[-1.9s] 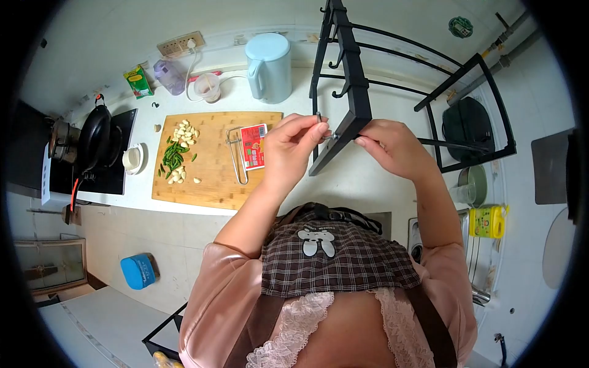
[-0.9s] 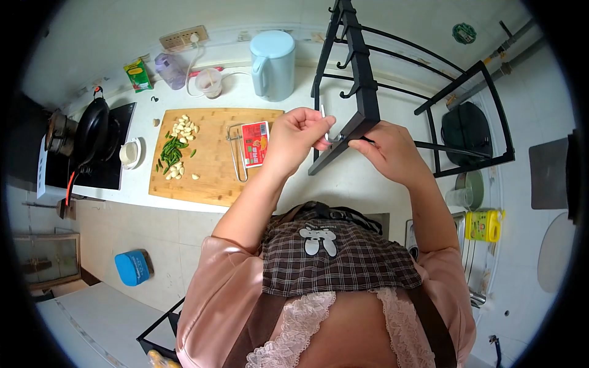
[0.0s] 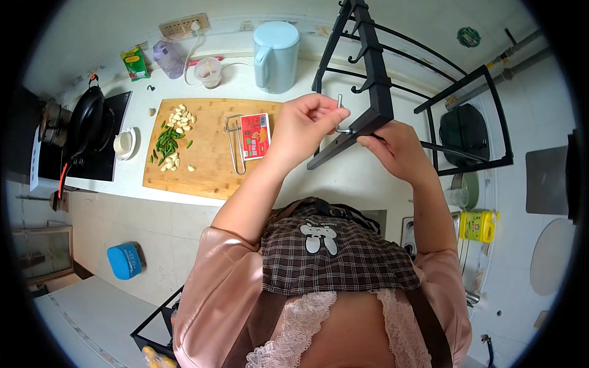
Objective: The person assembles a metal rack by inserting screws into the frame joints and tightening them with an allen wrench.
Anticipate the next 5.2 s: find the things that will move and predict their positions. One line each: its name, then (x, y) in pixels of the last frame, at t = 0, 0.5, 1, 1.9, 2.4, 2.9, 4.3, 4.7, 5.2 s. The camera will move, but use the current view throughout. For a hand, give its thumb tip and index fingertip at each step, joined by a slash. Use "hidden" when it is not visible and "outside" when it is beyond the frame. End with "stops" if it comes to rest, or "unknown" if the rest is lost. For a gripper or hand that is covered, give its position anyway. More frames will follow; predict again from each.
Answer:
silver allen wrench: (339, 111) (340, 109) (337, 136) (332, 126) (339, 137) (331, 120) (336, 138) (330, 116) (333, 141)
left hand: (344, 114)/(338, 112) (345, 112)/(342, 102) (336, 147)/(339, 135) (334, 117)/(334, 123) (345, 157)/(338, 145) (333, 101)/(328, 107) (339, 155)/(335, 155) (334, 94)/(334, 100) (337, 158)/(339, 133)

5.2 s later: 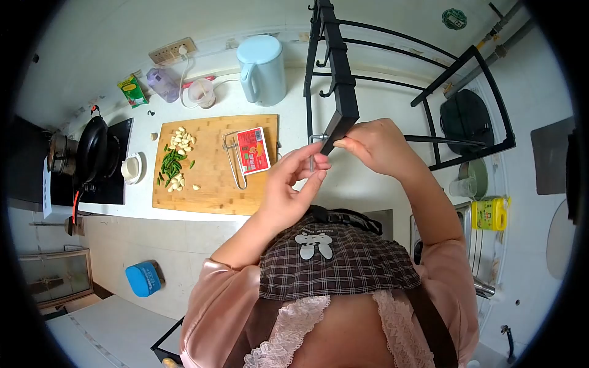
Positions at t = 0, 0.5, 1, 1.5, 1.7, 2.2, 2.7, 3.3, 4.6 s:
black metal crossbar rod: (415, 139) (415, 139) (414, 140) (414, 139) (414, 141) (413, 133) (413, 134) (402, 165) (351, 150)
silver allen wrench: (311, 152) (311, 128) (313, 145) (307, 123) (307, 127) (315, 134) (309, 139) (292, 135) (302, 151)
small silver screw: (323, 136) (322, 136) (321, 135) (321, 135) (321, 134) (321, 134) (319, 137) (309, 131) (314, 148)
left hand: (317, 168)/(316, 143) (306, 114)/(309, 118) (323, 167)/(312, 167) (314, 108)/(318, 105) (308, 102)/(317, 103) (308, 130)/(314, 122) (312, 141)/(316, 129) (295, 140)/(300, 130) (302, 152)/(307, 146)
right hand: (339, 146)/(347, 142) (340, 145)/(347, 141) (338, 145)/(344, 140) (338, 143)/(345, 141) (339, 142)/(354, 144) (337, 144)/(341, 137) (350, 140)/(341, 129) (343, 142)/(335, 127) (335, 150)/(332, 142)

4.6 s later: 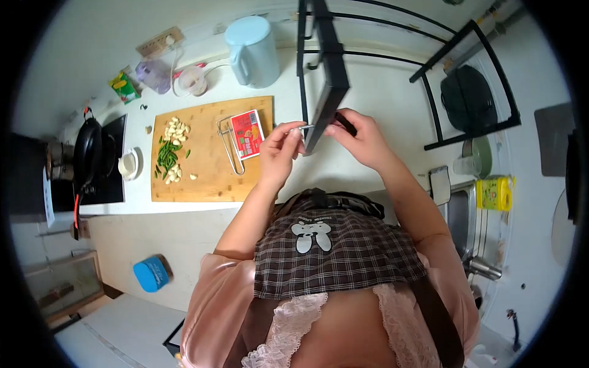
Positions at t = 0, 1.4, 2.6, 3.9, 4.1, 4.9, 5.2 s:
black metal rack frame: (375, 55) (411, 67) (411, 69) (395, 64) (393, 65) stops
black metal crossbar rod: (350, 127) (340, 128) (334, 130) (418, 142) (416, 137) stops
silver allen wrench: (297, 131) (282, 140) (286, 141) (303, 146) (301, 147) (294, 145) (294, 144)
left hand: (296, 132)/(302, 125) (298, 129)/(295, 124) (301, 132)/(298, 127) (318, 135)/(306, 128) (318, 136)/(305, 129) (308, 135)/(295, 127) (307, 134)/(295, 126)
right hand: (331, 128)/(329, 120) (325, 133)/(324, 126) (321, 135)/(320, 125) (339, 133)/(340, 125) (336, 134)/(337, 124) (326, 133)/(326, 124) (326, 132)/(327, 125)

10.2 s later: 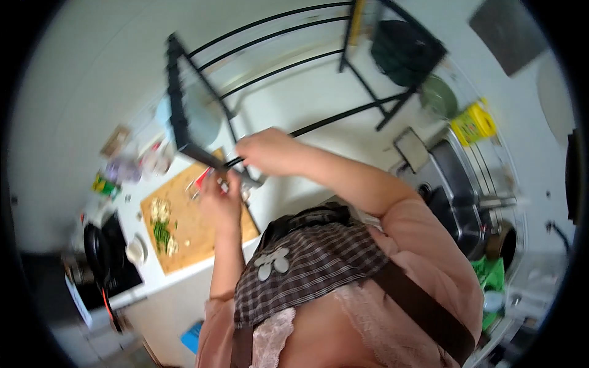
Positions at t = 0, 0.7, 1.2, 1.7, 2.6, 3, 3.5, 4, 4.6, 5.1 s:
black metal crossbar rod: (322, 123) (333, 119) (340, 116) (357, 111) (355, 109) (354, 111) (363, 110) (356, 112) stops
small silver screw: hidden hidden hidden (405, 139) hidden hidden (413, 96) (415, 97) hidden hidden
left hand: (231, 173)/(220, 175) (333, 127)/(327, 110) (343, 124)/(338, 110) (410, 106)/(402, 96) (407, 98)/(402, 94) (407, 102)/(403, 97) stops
right hand: (247, 165)/(249, 157) (254, 161)/(256, 157) (393, 152)/(391, 144) (410, 126)/(411, 118) (423, 88)/(419, 86) (424, 88)/(419, 86) (420, 90)/(417, 88) (419, 92)/(416, 89) (419, 92)/(416, 93) (420, 95)/(416, 95)

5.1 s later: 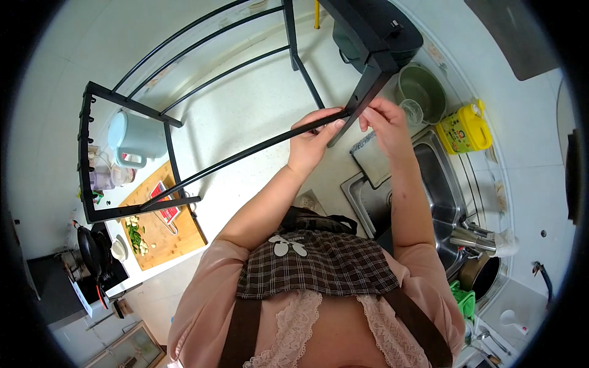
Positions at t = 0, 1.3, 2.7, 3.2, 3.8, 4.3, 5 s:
black metal rack frame: (224, 74) (224, 74) (235, 71) stops
black metal crossbar rod: (247, 152) (259, 148) (267, 150) (266, 150) (262, 150) (264, 148) (264, 146)
silver allen wrench: hidden (329, 158) (364, 111) (376, 128) (368, 111) (357, 89) (369, 114)
left hand: (342, 123)/(339, 111) (331, 150)/(333, 135) (347, 124)/(341, 115) (348, 124)/(343, 115) (344, 124)/(339, 113) (345, 121)/(339, 113) (343, 118)/(338, 112)
right hand: (365, 109)/(360, 108) (345, 161)/(351, 152) (370, 116)/(367, 111) (370, 114)/(366, 112) (372, 113)/(364, 108) (359, 99)/(358, 98) (369, 116)/(364, 107)

